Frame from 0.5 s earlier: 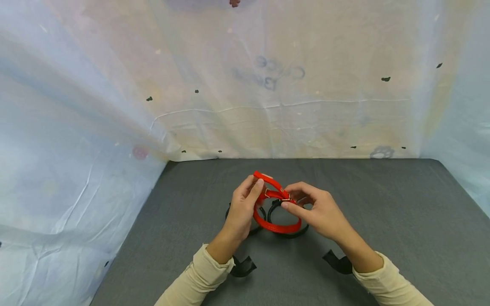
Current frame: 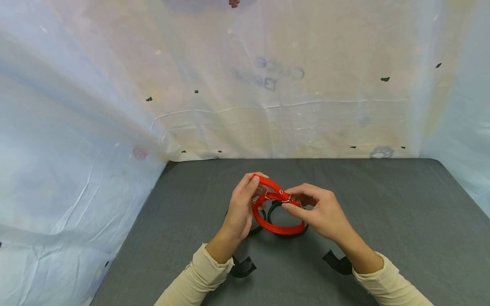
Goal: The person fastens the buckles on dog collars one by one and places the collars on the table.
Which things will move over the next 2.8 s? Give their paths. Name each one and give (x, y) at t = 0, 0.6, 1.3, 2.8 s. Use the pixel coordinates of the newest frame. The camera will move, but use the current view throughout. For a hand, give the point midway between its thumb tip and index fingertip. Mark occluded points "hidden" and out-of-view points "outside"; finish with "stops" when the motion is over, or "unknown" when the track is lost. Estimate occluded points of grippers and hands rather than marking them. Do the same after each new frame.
red dog collar: (279, 210) (274, 202) (272, 195) (289, 210)
left hand: (260, 179) (257, 182) (247, 182) (280, 198)
right hand: (282, 202) (283, 198) (289, 196) (288, 192)

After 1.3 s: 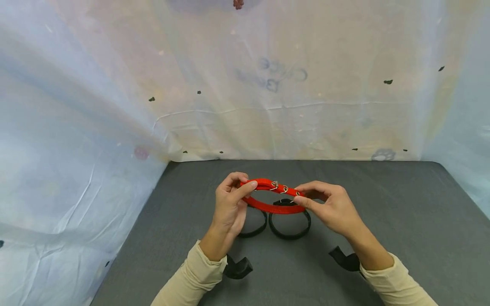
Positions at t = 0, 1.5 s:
red dog collar: (274, 196) (291, 212)
left hand: (249, 183) (282, 200)

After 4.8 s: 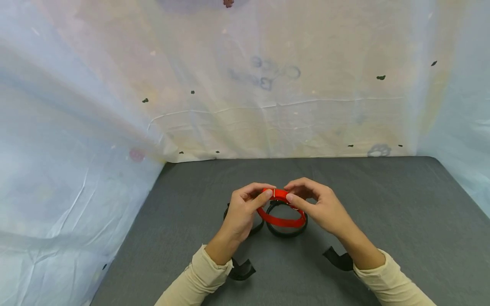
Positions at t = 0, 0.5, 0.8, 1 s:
red dog collar: (281, 208) (279, 202) (276, 196) (278, 194)
left hand: (272, 191) (259, 183) (253, 181) (254, 181)
right hand: (284, 195) (285, 199) (292, 191) (294, 186)

